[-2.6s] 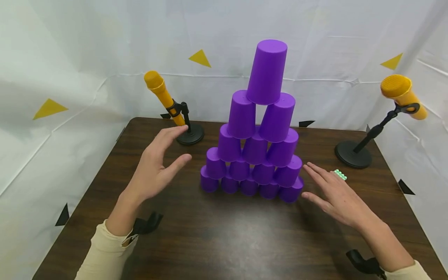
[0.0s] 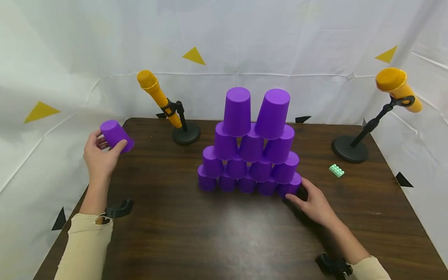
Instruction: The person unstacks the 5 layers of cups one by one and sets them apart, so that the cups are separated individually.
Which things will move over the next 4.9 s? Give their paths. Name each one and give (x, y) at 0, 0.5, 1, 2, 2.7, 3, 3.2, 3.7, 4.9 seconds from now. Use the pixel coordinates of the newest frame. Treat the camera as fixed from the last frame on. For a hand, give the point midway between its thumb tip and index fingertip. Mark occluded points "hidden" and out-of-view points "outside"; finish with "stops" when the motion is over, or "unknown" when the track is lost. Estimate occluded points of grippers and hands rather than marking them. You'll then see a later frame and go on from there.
purple plastic cup: (117, 136) (113, 153) (114, 154) (118, 152) stops
purple plastic cup: (237, 112) (237, 112) (237, 112) (237, 112) (237, 112) (236, 112) (236, 112) (200, 111) (131, 154)
left hand: (123, 134) (117, 151) (116, 153) (104, 130) (223, 107) (240, 106) (240, 108) (203, 108) (134, 150)

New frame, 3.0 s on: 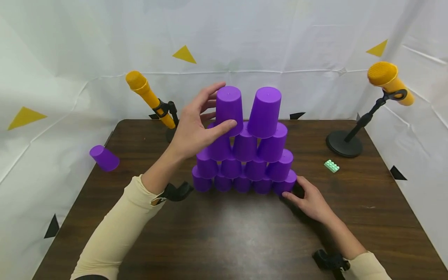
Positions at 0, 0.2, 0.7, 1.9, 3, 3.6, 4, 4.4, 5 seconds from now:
purple plastic cup: (229, 111) (229, 111) (191, 112) (122, 157) stops
purple plastic cup: (265, 113) (265, 113) (265, 113) (265, 113) (265, 113) (265, 113) (265, 113) (265, 112) (237, 105)
left hand: (231, 106) (232, 108) (193, 108) (127, 153) (117, 152) (190, 113) (247, 107) (265, 107) (234, 104)

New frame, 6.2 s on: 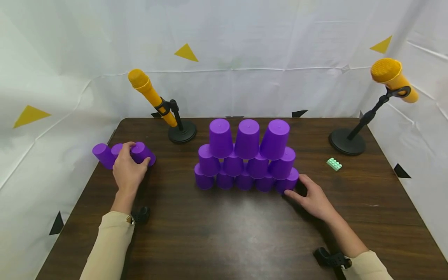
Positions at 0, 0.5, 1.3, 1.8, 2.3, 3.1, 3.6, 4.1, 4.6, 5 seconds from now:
purple plastic cup: (221, 138) (221, 138) (221, 138) (221, 138) (221, 138) (157, 143) (104, 170) (100, 172) (100, 171) (97, 169)
left hand: (148, 151) (148, 151) (154, 134) (216, 132) (225, 135) (158, 140) (106, 164) (102, 168) (101, 169) (99, 157)

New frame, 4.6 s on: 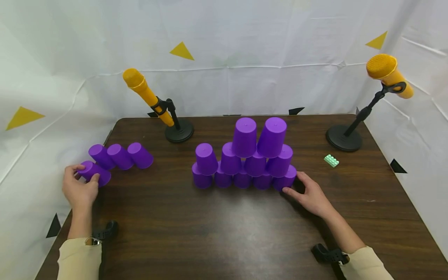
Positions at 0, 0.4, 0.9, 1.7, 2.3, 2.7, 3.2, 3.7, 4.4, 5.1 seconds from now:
purple plastic cup: (244, 138) (244, 138) (244, 138) (245, 137) (196, 147) (124, 166) (117, 172) (117, 171) (113, 170) (113, 170)
left hand: (97, 170) (94, 158) (201, 140) (248, 134) (198, 144) (129, 161) (120, 167) (120, 167) (111, 160) (253, 140)

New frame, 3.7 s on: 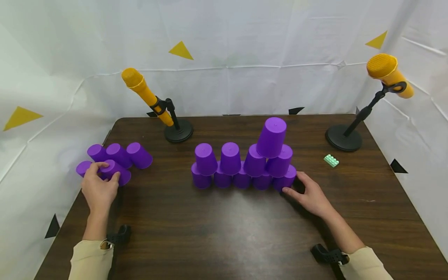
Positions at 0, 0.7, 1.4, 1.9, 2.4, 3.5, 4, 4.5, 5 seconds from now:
purple plastic cup: (272, 138) (272, 138) (272, 138) (273, 137) (250, 140) (134, 171) stops
left hand: (120, 167) (110, 160) (253, 140) (278, 133) (252, 139) (139, 167) (139, 168) (137, 165) (190, 159)

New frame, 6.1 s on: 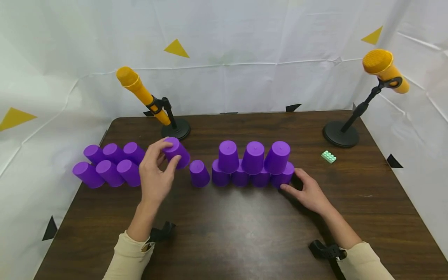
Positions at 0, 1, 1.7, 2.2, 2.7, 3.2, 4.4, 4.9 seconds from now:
purple plastic cup: (176, 152) (157, 153) stops
purple plastic cup: (228, 156) (228, 156) (228, 156) (229, 157) (225, 156) (163, 161) (153, 170) (154, 171)
left hand: (180, 151) (160, 149) (192, 144) (232, 151) (228, 153) (169, 158) (155, 167) (174, 160)

